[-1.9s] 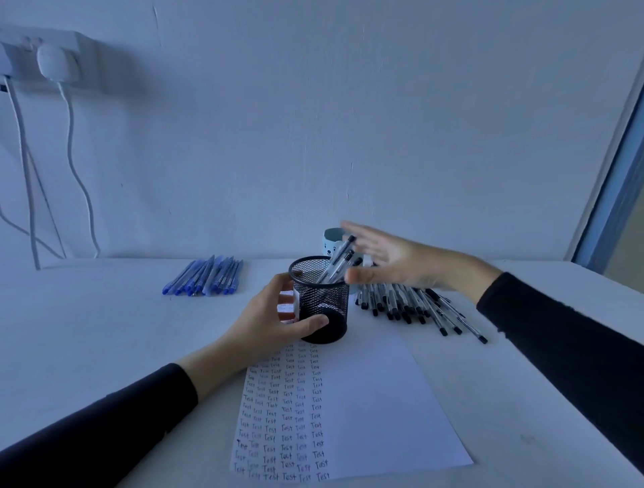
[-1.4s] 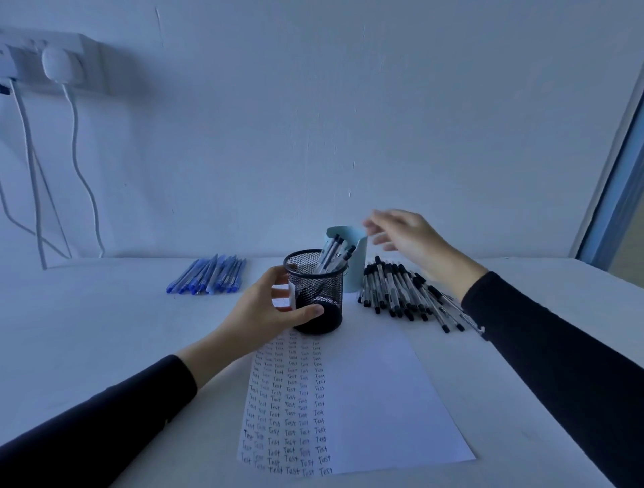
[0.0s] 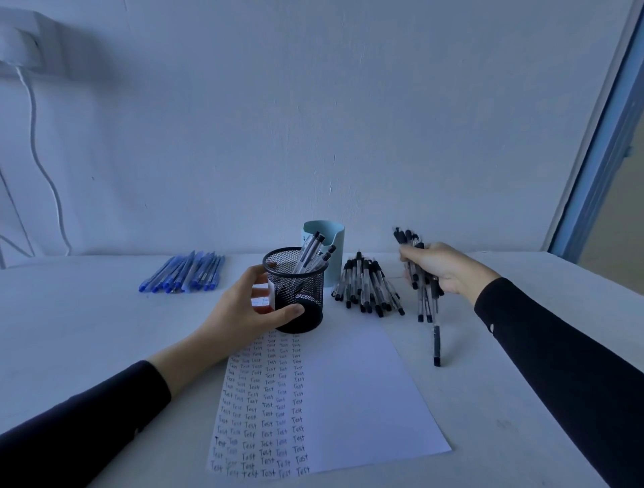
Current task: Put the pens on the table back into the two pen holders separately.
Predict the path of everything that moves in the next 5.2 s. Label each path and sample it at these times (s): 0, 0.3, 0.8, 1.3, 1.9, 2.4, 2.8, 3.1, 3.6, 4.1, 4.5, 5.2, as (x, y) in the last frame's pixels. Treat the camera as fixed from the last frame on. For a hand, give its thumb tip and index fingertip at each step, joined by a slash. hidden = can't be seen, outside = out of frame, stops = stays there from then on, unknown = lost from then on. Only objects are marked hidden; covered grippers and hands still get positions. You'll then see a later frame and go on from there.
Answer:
bunch of black pens: (420, 271) (424, 228) (417, 237) (316, 244) (291, 254) (291, 254) (303, 249) (295, 254) (294, 255) (293, 255) (295, 256) hidden
bunch of black pens: (375, 286) (375, 286) (375, 286) (375, 286) (375, 286) (375, 286) (375, 286) (375, 286) (375, 286) (391, 288) (426, 285) (425, 303)
black pen: (436, 331) (436, 331) (436, 331) (436, 331) (436, 331) (390, 325) (414, 282) (414, 289) (399, 290) hidden hidden hidden
left hand: (300, 306)/(280, 269) (300, 307)/(280, 271) (303, 307)/(282, 272) (301, 311)/(285, 273) (302, 311)/(286, 271) (294, 243)/(293, 252) (308, 227)/(312, 242) (312, 238)/(311, 252) (301, 229)/(294, 225) (300, 230)/(295, 228) (300, 215)/(294, 189) (416, 305)/(444, 254)
right hand: (400, 255)/(403, 260) (410, 218)/(414, 221) (399, 231)/(401, 250) (336, 222)/(328, 225) (380, 231)/(356, 216) (412, 320)/(407, 321) (410, 282)/(413, 286) (404, 272)/(411, 290) (365, 276)/(385, 277) (369, 278)/(382, 280) (395, 266)/(406, 268) (393, 265)/(393, 267)

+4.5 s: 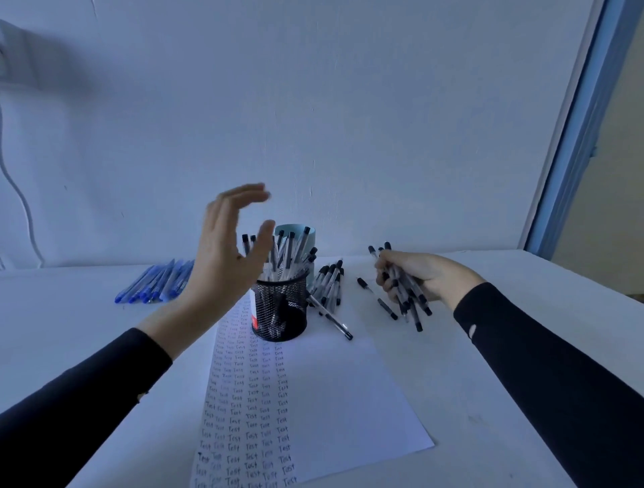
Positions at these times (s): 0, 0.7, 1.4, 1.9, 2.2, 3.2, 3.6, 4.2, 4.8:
bunch of black pens: (401, 286) (390, 303) (367, 218) (288, 151) (265, 187) (264, 231) (275, 254) (275, 254) hidden
black pen: hidden hidden hidden (386, 213) (374, 228) (309, 194) (362, 182) (340, 179) (294, 213)
black pen: hidden hidden hidden hidden hidden hidden (324, 215) (260, 166) (260, 246)
left hand: (273, 221)/(267, 195) (390, 306)/(415, 256) (385, 232)/(382, 232) (309, 130)/(315, 158) (284, 164)/(291, 183) (300, 237)/(295, 227) (291, 225)/(280, 187) (267, 162)/(257, 146) (279, 257)/(266, 203)
right hand: (374, 269)/(383, 270) (369, 267)/(368, 270) (380, 249)/(365, 258) (385, 238)/(376, 245) (372, 253)/(363, 258) (290, 203)/(298, 207) (346, 197)/(340, 201) (330, 172)/(315, 183) (285, 230)/(281, 219)

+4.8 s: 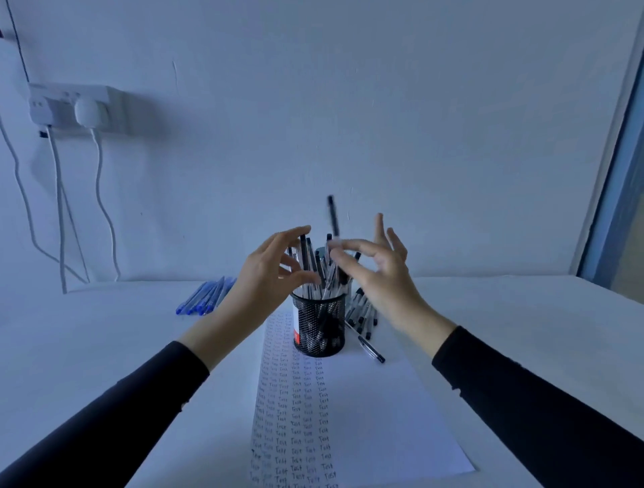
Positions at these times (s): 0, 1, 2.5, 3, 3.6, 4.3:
bunch of black pens: (362, 314) (362, 314) (418, 244) (372, 216) (395, 207) (338, 220)
black pen: (365, 343) (363, 336) (295, 234) hidden hidden hidden
left hand: (321, 277)/(310, 228) (338, 343)/(360, 342) (291, 225)/(279, 190) (319, 262)/(312, 247) (305, 256)/(281, 227) (345, 289)/(297, 227)
right hand: (328, 253)/(324, 243) (410, 315)/(396, 310) (401, 231)/(398, 243) (351, 195)/(349, 203) (378, 187)/(375, 191) (322, 200)/(324, 212)

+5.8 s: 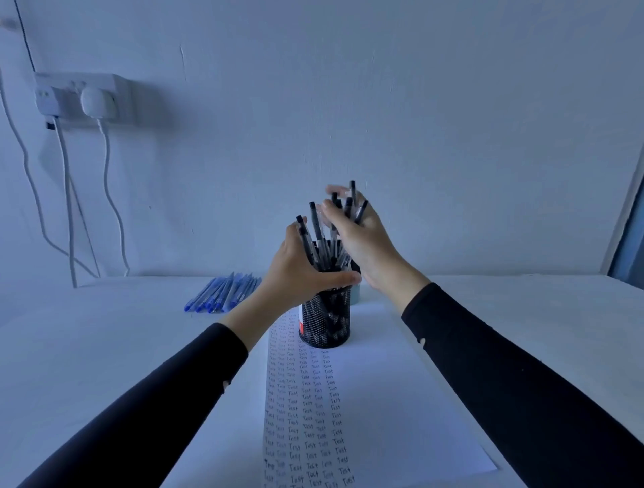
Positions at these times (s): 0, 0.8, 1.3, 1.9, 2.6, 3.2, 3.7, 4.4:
black mesh pen holder: (325, 315) (325, 315) (325, 315) (325, 315) (325, 315) (325, 315) (336, 309) (343, 315)
bunch of black pens: (337, 239) (326, 248) (328, 254) (330, 258) (319, 260) (325, 263) (326, 255) (343, 264)
black pen: hidden (374, 301) (403, 352) (400, 330) (344, 246) hidden hidden hidden
left hand: (360, 279)/(314, 233) (353, 276)/(335, 243) (344, 251)/(319, 265) (338, 213)/(344, 213) (344, 278)/(305, 224) (362, 274)/(295, 238) (361, 262)/(310, 232) (376, 270)/(315, 211)
right hand: (324, 205)/(324, 195) (330, 213)/(310, 231) (380, 319)/(364, 321) (393, 330)/(379, 321) (338, 249)/(345, 233) (329, 340)/(337, 282) (309, 313)/(341, 274) (315, 319)/(339, 274)

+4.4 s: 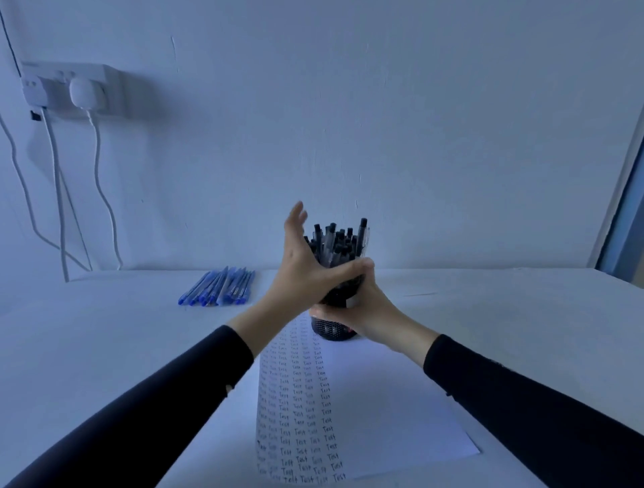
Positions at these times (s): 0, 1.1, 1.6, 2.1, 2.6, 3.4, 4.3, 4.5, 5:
black mesh pen holder: (336, 307) (331, 312) (331, 312) (330, 312) (344, 294) (375, 289) (360, 286) stops
light blue bear pen holder: hidden hidden hidden hidden hidden (333, 266) (289, 301) stops
bunch of black pens: (336, 257) (335, 266) (334, 267) (334, 268) (352, 250) (378, 250) (357, 248) stops
bunch of blue pens: (217, 288) (217, 288) (217, 288) (217, 288) (217, 288) (217, 288) (217, 288) (217, 288) (183, 269)
left hand: (368, 262)/(308, 204) (334, 229)/(319, 211) (338, 215)/(336, 217) (343, 239)/(346, 236) (322, 230)/(327, 215) (349, 281)/(326, 267) (249, 264)/(251, 261) (235, 259)/(195, 266) (227, 287)/(207, 288)
right hand: (309, 311)/(332, 267) (313, 318)/(327, 270) (315, 318)/(323, 279) (314, 318)/(322, 280) (330, 296)/(337, 261) (357, 289)/(375, 263) (368, 259)/(358, 240) (365, 263)/(353, 264) (289, 316)/(300, 263)

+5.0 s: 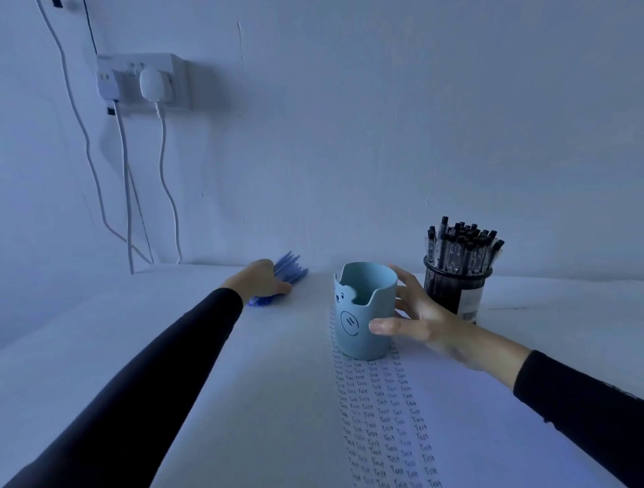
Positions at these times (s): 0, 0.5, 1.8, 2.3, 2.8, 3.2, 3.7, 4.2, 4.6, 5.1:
light blue bear pen holder: (364, 311) (375, 314) (381, 315) stops
bunch of blue pens: (275, 280) (265, 292) (290, 266) (319, 273) (303, 277) (310, 282) (310, 278) (283, 263) (351, 249) (382, 269)
clear blue pen: hidden hidden (414, 261) (386, 277) (386, 277) (386, 277) (386, 277) (386, 277) (386, 277) hidden
blue pen: hidden hidden hidden (334, 246) (399, 284) (399, 284) (399, 284) (399, 284) (399, 284) hidden
blue pen: hidden hidden hidden hidden hidden (360, 204) (358, 240) (357, 278) (357, 278) hidden
blue pen: hidden hidden hidden hidden hidden hidden (332, 255) (408, 272) (408, 281) hidden
left hand: (286, 287)/(267, 288) (278, 302)/(260, 293) (303, 275)/(310, 265) (331, 288)/(339, 275) (318, 285)/(326, 277) (323, 292)/(332, 280) (326, 286)/(335, 276) (303, 264)/(313, 254) (330, 239)/(346, 242) (361, 262)/(403, 247)
right hand: (371, 331)/(375, 267) (375, 339)/(368, 283) (405, 223)/(406, 221) (322, 219)/(331, 212) (365, 214)/(359, 208) (394, 157)/(388, 166) (316, 242)/(327, 229) (411, 238)/(404, 229) (444, 242)/(433, 231) (443, 275)/(435, 262)

